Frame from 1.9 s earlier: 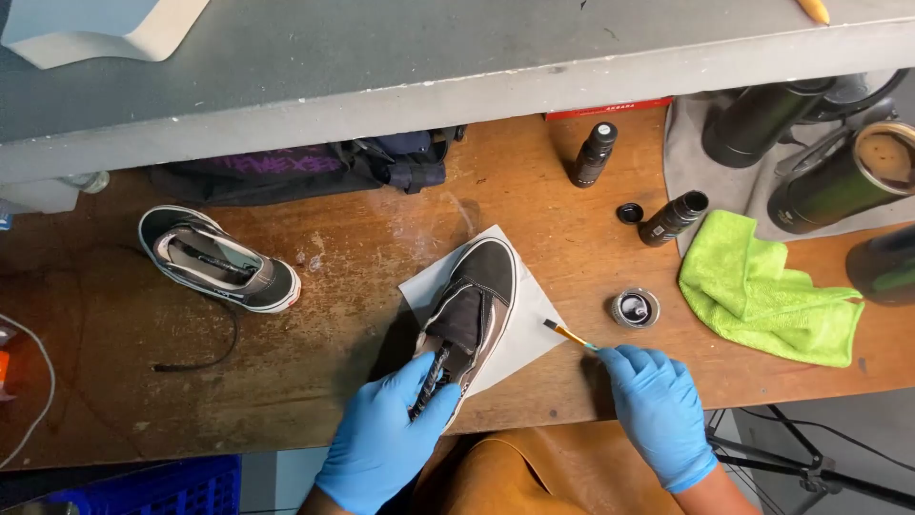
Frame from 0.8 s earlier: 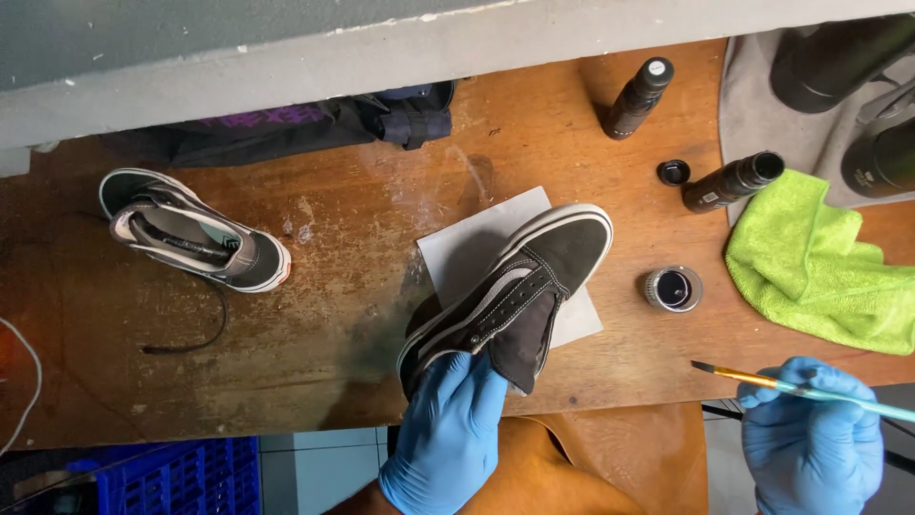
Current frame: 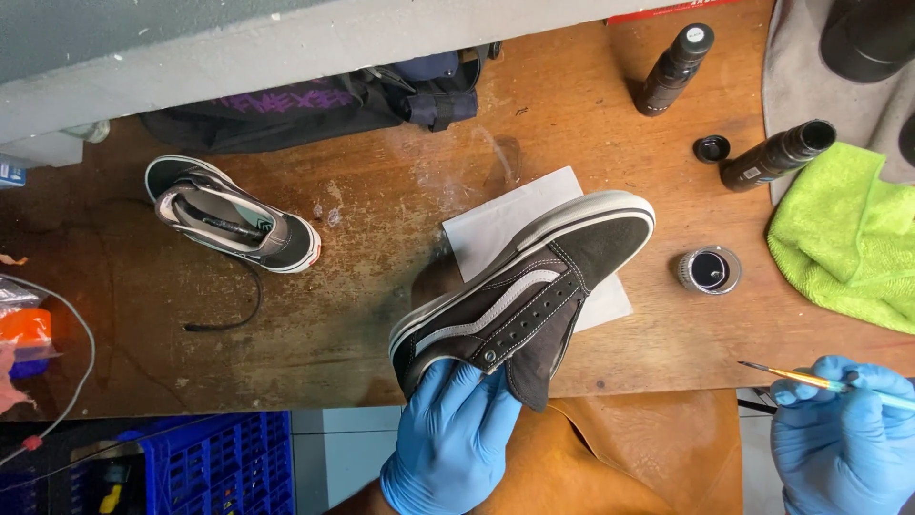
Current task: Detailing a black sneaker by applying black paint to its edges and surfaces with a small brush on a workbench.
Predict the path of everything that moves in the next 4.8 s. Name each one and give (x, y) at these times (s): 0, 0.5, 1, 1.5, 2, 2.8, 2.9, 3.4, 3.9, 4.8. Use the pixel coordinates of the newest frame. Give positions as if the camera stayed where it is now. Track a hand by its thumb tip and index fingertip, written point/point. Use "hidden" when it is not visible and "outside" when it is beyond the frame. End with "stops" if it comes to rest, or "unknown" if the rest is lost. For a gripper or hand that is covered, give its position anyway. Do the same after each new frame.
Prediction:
black sneaker with white sole: (522, 296) (561, 323) (550, 305) (548, 301) (550, 297) (532, 326) (531, 326) (526, 325) stops
teal-handled paintbrush: (841, 386) (751, 406) (668, 362) (668, 373) (718, 398) (844, 281) (848, 288) (861, 302) (825, 321) (708, 357)
left hand: (495, 393)/(520, 366) (511, 392)/(522, 339) (520, 363)/(525, 336) (514, 342)/(510, 356) (521, 325)/(507, 345) (542, 312)/(555, 324) (538, 311)/(549, 328) (539, 305)/(551, 329) (549, 310)/(514, 309) (561, 298)/(540, 316)
right hand: (861, 404)/(859, 378) (701, 410)/(706, 398) (631, 366)/(626, 356) (614, 374)/(614, 369) (651, 386)/(662, 379) (781, 262)/(789, 266) (794, 265)/(789, 271) (823, 280)/(823, 286) (794, 306)/(790, 312) (649, 345)/(657, 346)

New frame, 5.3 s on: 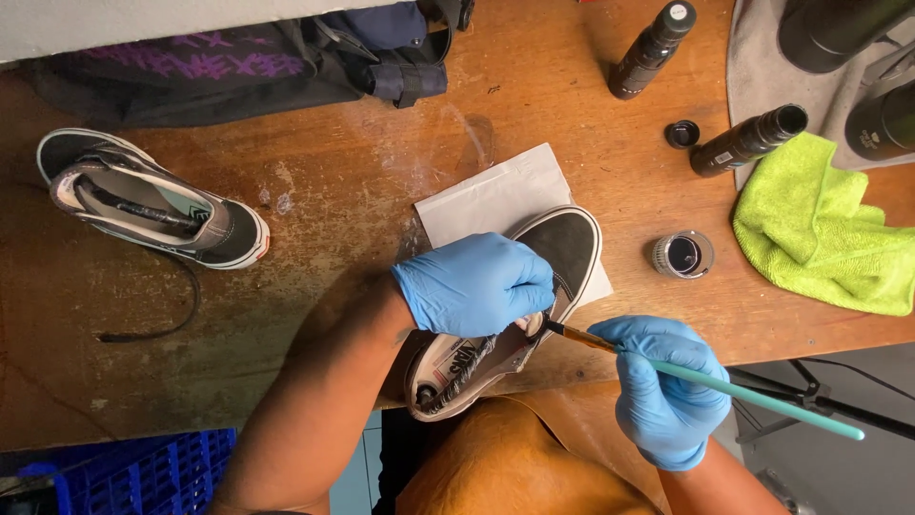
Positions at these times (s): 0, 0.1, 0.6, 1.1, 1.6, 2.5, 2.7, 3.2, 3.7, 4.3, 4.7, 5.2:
black sneaker with white sole: (509, 319) (509, 320) (508, 319) (507, 320) (514, 323) (510, 326) (510, 327) (508, 326) (508, 323) (557, 323) (568, 306) (548, 363)
teal-handled paintbrush: (692, 376) (689, 383) (684, 391) (701, 352) (726, 323) (681, 325) (680, 329) (694, 322) (749, 327) (707, 373) (696, 350) (676, 292)
left hand: (547, 294)/(515, 306) (547, 291)/(514, 307) (549, 291)/(521, 299) (542, 287)/(527, 293) (550, 275)/(536, 283) (540, 288)/(536, 287) (541, 286)/(536, 287) (538, 280)/(538, 288) (525, 297)/(534, 298) (541, 402)/(506, 365) (549, 335)/(490, 266) (503, 354)/(529, 286)
right hand: (629, 352)/(636, 353) (621, 361)/(630, 362) (619, 365)/(630, 363) (649, 343)/(654, 341) (652, 315)/(654, 314) (601, 318)/(611, 316) (598, 329)/(611, 316) (617, 304)/(625, 299) (689, 317)/(686, 316) (669, 354)/(667, 351) (668, 344)/(655, 330) (670, 291)/(640, 283)

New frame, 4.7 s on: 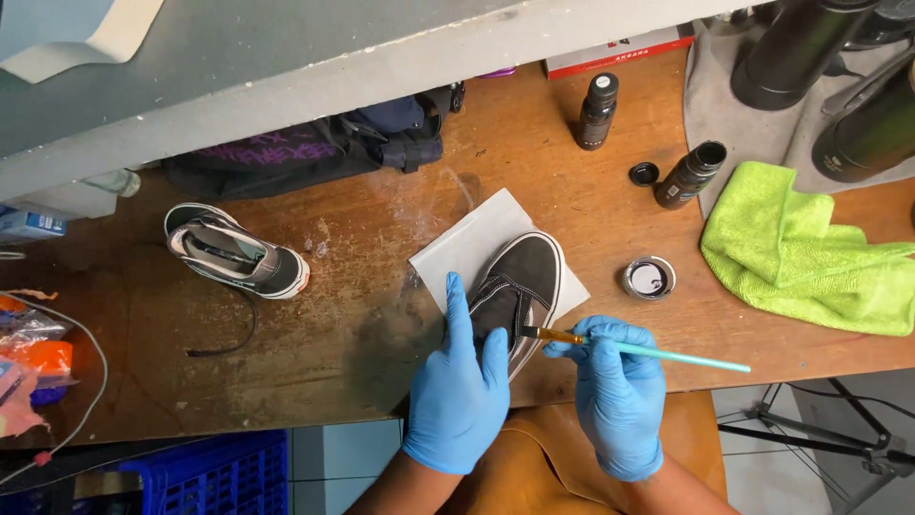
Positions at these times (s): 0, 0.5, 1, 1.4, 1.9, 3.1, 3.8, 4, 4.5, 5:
black sneaker with white sole: (508, 308) (484, 351) (432, 347) (444, 358) (434, 359) (464, 360) (471, 358) (471, 358) (466, 349) (460, 346)
teal-handled paintbrush: (632, 349) (601, 295) (587, 359) (596, 355) (561, 428) (580, 341) (544, 421) (551, 419) (556, 398) (536, 397)
left hand: (498, 334)/(450, 279) (453, 345)/(476, 292) (390, 301)/(407, 296) (413, 364)/(420, 340) (428, 362)/(412, 307) (452, 322)/(487, 324) (461, 311)/(485, 314) (471, 318)/(495, 301) (473, 314)/(498, 295) (476, 311)/(495, 296)
right hand: (604, 343)/(598, 334) (593, 294)/(573, 289) (582, 363)/(566, 356) (589, 357)/(575, 355) (529, 421)/(528, 416) (576, 343)/(566, 338) (525, 410)/(530, 398) (532, 401)/(533, 390) (536, 374)/(537, 364) (519, 382)/(525, 373)

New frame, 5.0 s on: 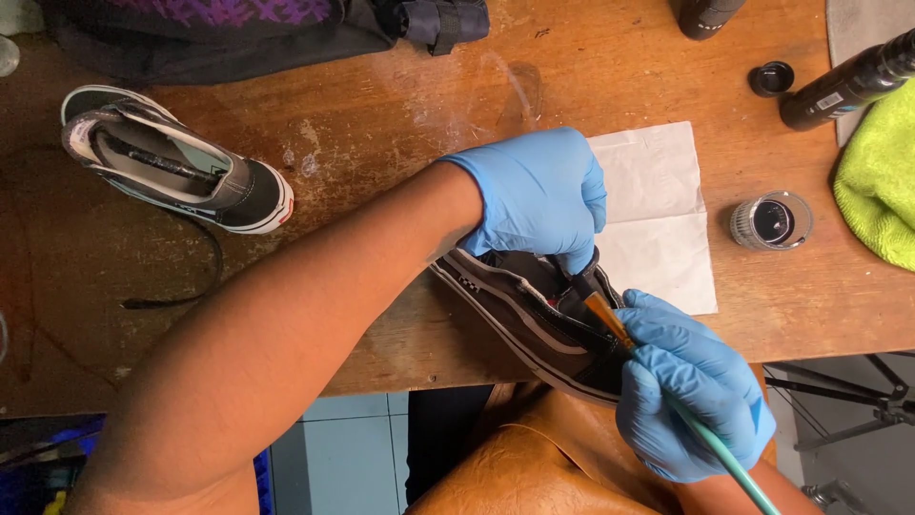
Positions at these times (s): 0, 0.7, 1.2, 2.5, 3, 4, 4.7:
black sneaker with white sole: (543, 318) (545, 316) (553, 323) (517, 300) (518, 305) (524, 305) (511, 305)
teal-handled paintbrush: (672, 398) (669, 397) (699, 417) (645, 356) (646, 361) (644, 363) (624, 361)
left hand: (573, 268)/(591, 245) (569, 274)/(592, 239) (565, 276)/(585, 250) (516, 374)/(511, 346) (516, 387)/(520, 385) (527, 407)/(504, 419) (468, 354)/(491, 309)
right hand: (636, 372)/(654, 363) (635, 370)/(659, 365) (669, 392)/(673, 383) (591, 334)/(586, 350) (591, 339)/(588, 359) (595, 321)/(595, 366) (577, 343)/(568, 341)

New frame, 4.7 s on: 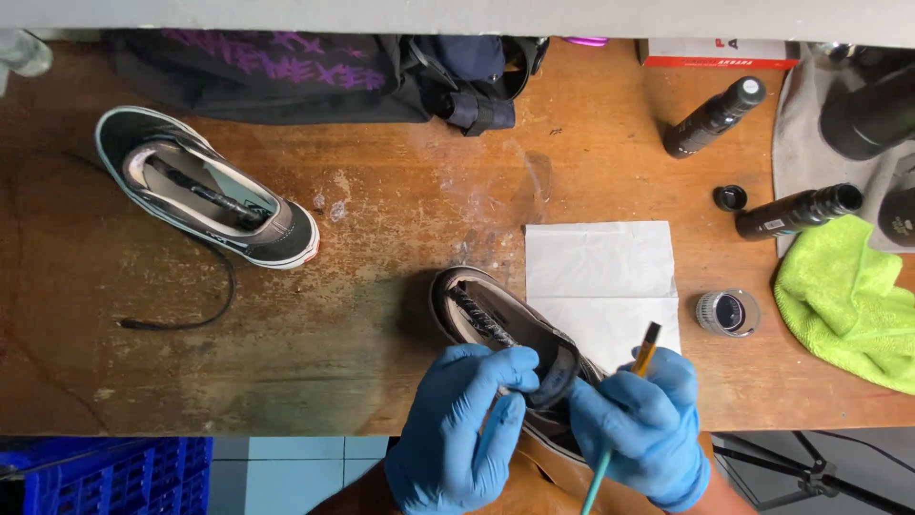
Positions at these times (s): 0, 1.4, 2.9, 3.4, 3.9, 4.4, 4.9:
black sneaker with white sole: (526, 358) (561, 373) (556, 346) stops
teal-handled paintbrush: (620, 416) (815, 462) (777, 389) (778, 391) (780, 392) (793, 400) (793, 403)
left hand: (512, 400)/(529, 362) (513, 315)/(530, 316) (511, 264)/(531, 275) (437, 194)/(478, 207) (470, 235)/(482, 207) (486, 254)/(511, 249) (516, 305)/(523, 307)
right hand: (579, 396)/(572, 394) (776, 419)/(799, 421) (772, 401)/(762, 379) (779, 395)/(766, 384) (779, 393)/(768, 383) (771, 389)/(783, 381) (770, 393)/(781, 379)

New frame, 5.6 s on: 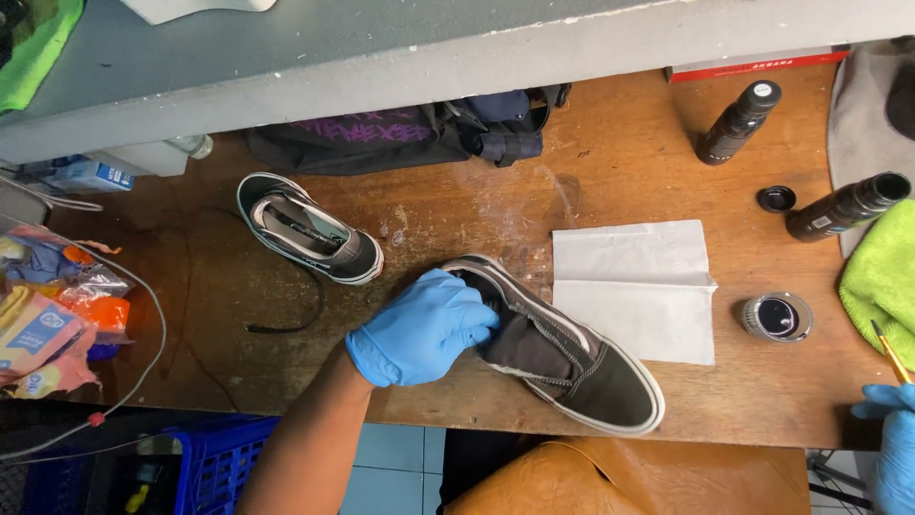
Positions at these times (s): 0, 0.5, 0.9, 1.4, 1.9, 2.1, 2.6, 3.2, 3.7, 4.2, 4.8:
black sneaker with white sole: (550, 348) (554, 345) (558, 342) (558, 341) (559, 342) (552, 345) (546, 346) (565, 317) (562, 370) (578, 377) (587, 370)
teal-handled paintbrush: (901, 372) (770, 412) (653, 374) (655, 381) (651, 400) (845, 394) (914, 340) outside outside outside outside
left hand: (483, 331)/(487, 337) (500, 336)/(485, 346) (502, 349)/(490, 349) (497, 346)/(488, 345) (492, 343)/(483, 346) (490, 347)/(481, 350) (494, 355)/(483, 355) (516, 332)/(521, 327) (515, 377)/(517, 374) (522, 382)/(519, 383) (537, 379)/(527, 380)
right hand: (891, 417)/(894, 391) (721, 392)/(706, 381) (614, 374)/(612, 368) (611, 377)/(612, 373) (599, 390)/(599, 383) (789, 358)/(793, 364) (853, 321)/(855, 324) (903, 336)/(902, 342) (907, 372)/(905, 371) (897, 366)/(894, 361) (877, 357)/(874, 356)

